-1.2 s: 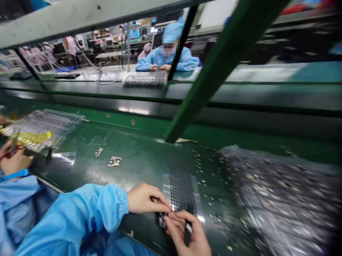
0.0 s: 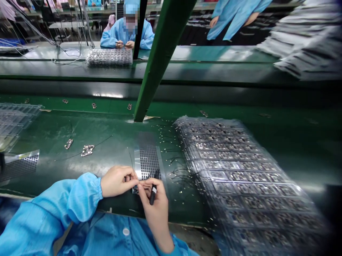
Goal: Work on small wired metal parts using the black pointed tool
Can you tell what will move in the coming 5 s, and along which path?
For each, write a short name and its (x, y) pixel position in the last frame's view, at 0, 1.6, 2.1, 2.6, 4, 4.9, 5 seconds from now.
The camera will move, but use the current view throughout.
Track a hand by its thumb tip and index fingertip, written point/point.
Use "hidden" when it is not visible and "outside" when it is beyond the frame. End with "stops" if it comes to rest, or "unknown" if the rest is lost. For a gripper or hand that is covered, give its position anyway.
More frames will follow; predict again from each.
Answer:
black pointed tweezers: (154, 189) (170, 197) (172, 196) (175, 195) (168, 193) stops
small wired circuit board: (136, 188) (142, 201) (140, 197) (139, 194) (140, 196) stops
left hand: (137, 182)/(136, 183) (146, 193)/(142, 195) (148, 196)/(141, 194) (148, 190)/(140, 188) (145, 189)/(139, 189) stops
right hand: (139, 185)/(144, 184) (158, 189)/(162, 197) unknown

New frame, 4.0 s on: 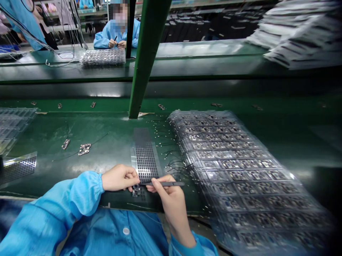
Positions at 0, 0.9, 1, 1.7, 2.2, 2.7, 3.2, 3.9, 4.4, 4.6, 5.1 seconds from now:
left hand: (141, 182)/(136, 184) (140, 183)/(137, 184) (140, 183)/(137, 184) (139, 181)/(136, 183) (140, 178)/(135, 179) (138, 176)/(134, 177) (137, 179)/(135, 180) stops
right hand: (152, 177)/(155, 183) (151, 178)/(155, 183) (151, 178)/(155, 183) (155, 183)/(155, 186) (165, 180)/(155, 173) (159, 180)/(153, 176) (152, 177)/(153, 180) (150, 177)/(152, 182) stops

